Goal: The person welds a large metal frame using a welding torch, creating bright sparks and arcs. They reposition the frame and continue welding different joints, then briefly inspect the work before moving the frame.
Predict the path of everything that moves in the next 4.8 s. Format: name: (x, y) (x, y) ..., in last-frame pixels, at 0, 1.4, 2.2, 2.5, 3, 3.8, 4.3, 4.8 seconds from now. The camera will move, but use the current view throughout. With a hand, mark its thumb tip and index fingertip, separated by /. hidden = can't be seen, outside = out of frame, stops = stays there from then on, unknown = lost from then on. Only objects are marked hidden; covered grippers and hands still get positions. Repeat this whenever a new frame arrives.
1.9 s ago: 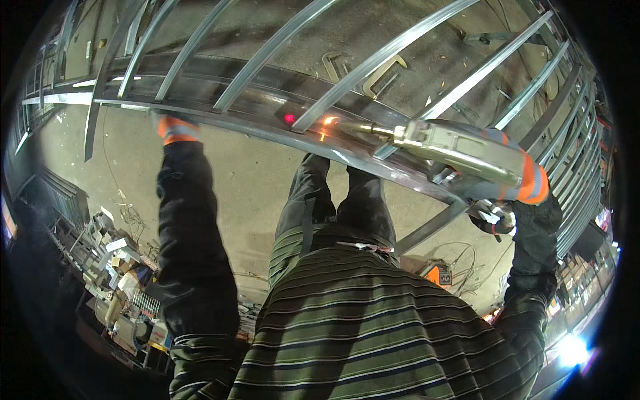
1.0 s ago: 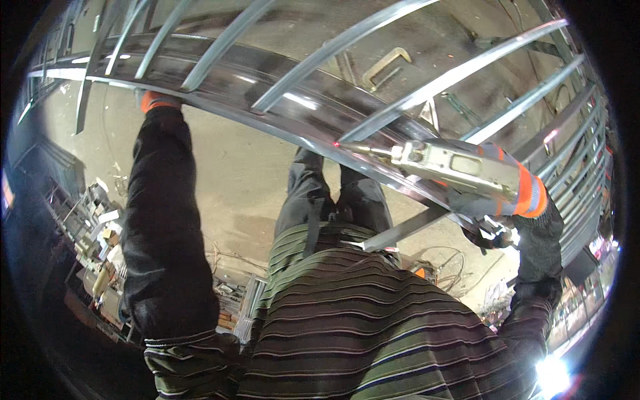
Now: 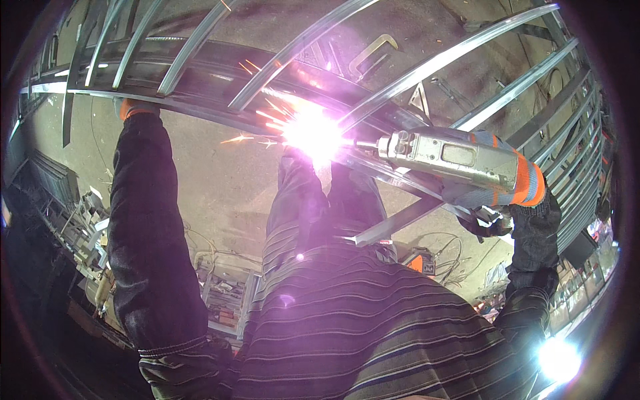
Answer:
handheld laser welding torch: (445, 157) (513, 209) (486, 183) (486, 182) (487, 185) (488, 186) (496, 201) (569, 299)
left hand: (150, 89)/(144, 82) (177, 92)/(171, 90) (206, 94)/(195, 89) (198, 89)/(192, 86) (203, 95)/(190, 91) (214, 96)/(195, 89) (196, 100)/(188, 95) (222, 82)/(214, 72)
right hand: (457, 208)/(430, 153) (516, 250)/(495, 195) (491, 224)/(478, 179) (491, 224)/(475, 178) (493, 225)/(479, 185) (494, 226)/(480, 188) (494, 239)/(490, 195) (537, 301)/(550, 274)

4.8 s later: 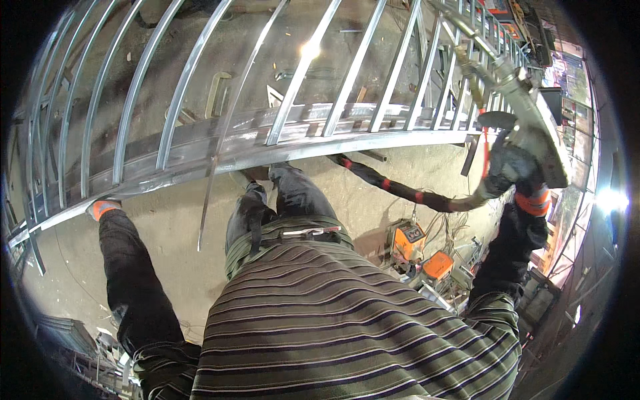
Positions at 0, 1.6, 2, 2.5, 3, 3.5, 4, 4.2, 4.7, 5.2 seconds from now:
handheld laser welding torch: (520, 105) (516, 110) (559, 108) (383, 72) (341, 100) stops
left hand: (111, 189)/(105, 185) (110, 203)/(105, 205) (134, 198)/(126, 197) (167, 199)/(177, 209) (169, 198)/(179, 209) (168, 199)/(180, 208) (168, 199)/(178, 208) (168, 200)/(178, 204) (165, 211)/(171, 206) (164, 211)/(169, 206)
right hand: (470, 158)/(456, 112) (512, 142)/(503, 128) (547, 151)/(541, 133) (408, 104)/(364, 70) (368, 123)/(323, 102) (366, 127)/(325, 107) (366, 125)/(329, 108) (366, 126)/(326, 107) (365, 124)/(327, 109) (371, 123)/(334, 107)

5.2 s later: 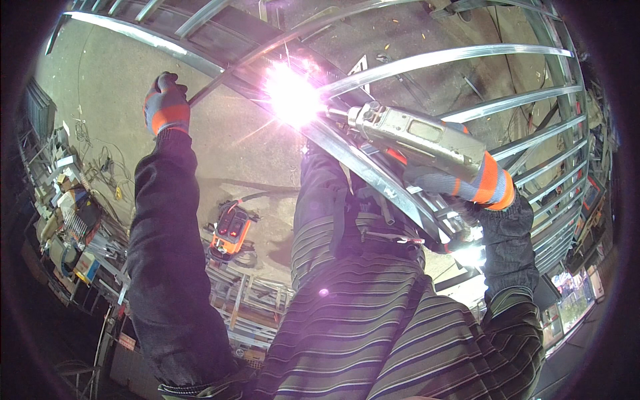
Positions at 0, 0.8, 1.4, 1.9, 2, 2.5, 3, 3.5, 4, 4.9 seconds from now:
handheld laser welding torch: (416, 134) (423, 140) (416, 132) (416, 133) (417, 132) (419, 134) (422, 136) (426, 140) (458, 159) (457, 191)
right hand: (420, 190)/(403, 136) (426, 191)/(408, 139) (414, 188)/(396, 124) (418, 188)/(401, 139) (419, 186)/(402, 141) (422, 184)/(404, 141) (426, 191)/(409, 141) (426, 194)/(415, 135) (449, 207)/(439, 149) (455, 229)/(441, 191)

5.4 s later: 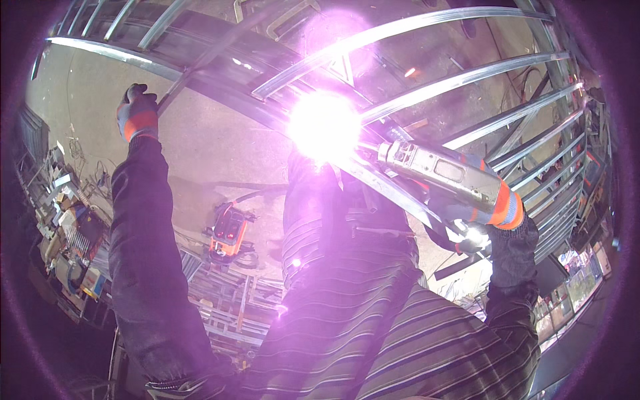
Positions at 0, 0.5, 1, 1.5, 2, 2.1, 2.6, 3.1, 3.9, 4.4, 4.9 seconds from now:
handheld laser welding torch: (440, 171) (440, 171) (442, 174) (445, 178) (439, 173) (437, 173) (437, 173) (437, 175) (443, 177) (481, 230) (517, 352)
left hand: (134, 86)/(145, 85) (133, 86)/(144, 84) (132, 87)/(143, 84) (132, 86)/(143, 84) (131, 86)/(143, 84) (132, 86)/(143, 84) (132, 87)/(144, 84) (131, 88)/(143, 84) (130, 85)/(142, 82) (133, 89)/(131, 81) (197, 88)/(188, 74)
right hand: (446, 217)/(431, 169) (444, 214)/(426, 172) (448, 218)/(434, 175) (453, 223)/(435, 181) (443, 224)/(419, 169) (441, 225)/(420, 169) (435, 214)/(422, 173) (437, 214)/(425, 176) (442, 216)/(424, 175) (479, 253)/(473, 204) (501, 352)/(504, 346)

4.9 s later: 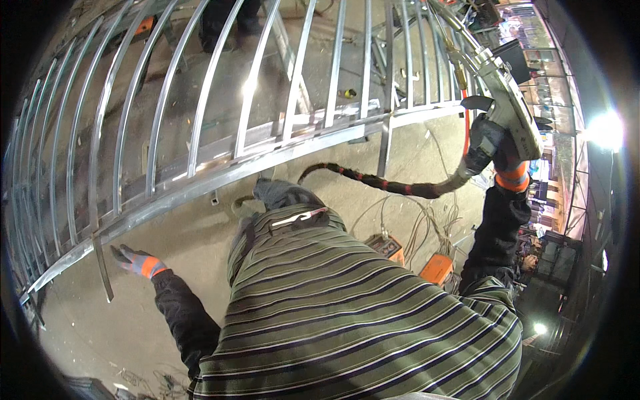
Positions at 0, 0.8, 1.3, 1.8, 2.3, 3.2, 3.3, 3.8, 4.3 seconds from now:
handheld laser welding torch: (503, 92) (306, 41) (223, 121) (225, 124) (227, 123) (236, 121) (236, 120) (236, 111) (229, 122)
left hand: (120, 248)/(112, 246) (146, 236)/(143, 242) (132, 227)/(138, 225) (127, 235)/(134, 230) (138, 219)/(139, 220) (128, 227)/(131, 226) (128, 227)/(131, 227) (134, 224)/(135, 226) (129, 235)/(135, 230)
right hand: (494, 118)/(488, 114) (345, 75)/(307, 60) (252, 127)/(217, 128) (251, 132)/(221, 132) (256, 132)/(224, 130) (265, 127)/(232, 124) (265, 126)/(231, 124) (266, 122)/(229, 124) (253, 134)/(226, 132)

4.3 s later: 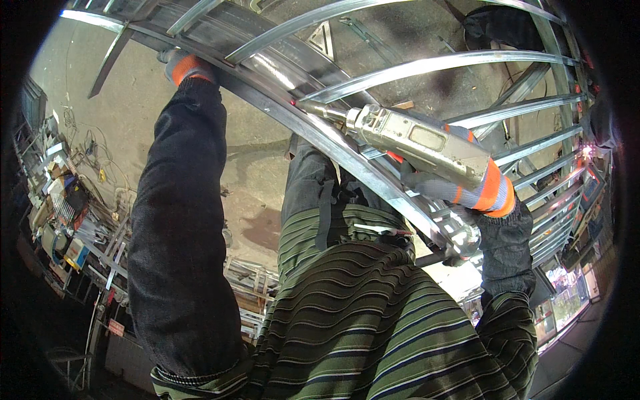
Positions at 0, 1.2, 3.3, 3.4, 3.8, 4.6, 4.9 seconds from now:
handheld laser welding torch: (418, 140) (419, 143) (452, 201) stops
left hand: (178, 43)/(190, 43) (195, 37)/(196, 38) (177, 48)/(170, 48) (178, 49)/(171, 49) (175, 44)/(170, 45) (185, 51)/(176, 46) (179, 55)/(171, 49)
right hand: (414, 190)/(401, 139) (420, 193)/(409, 145) (450, 240)/(438, 191) stops

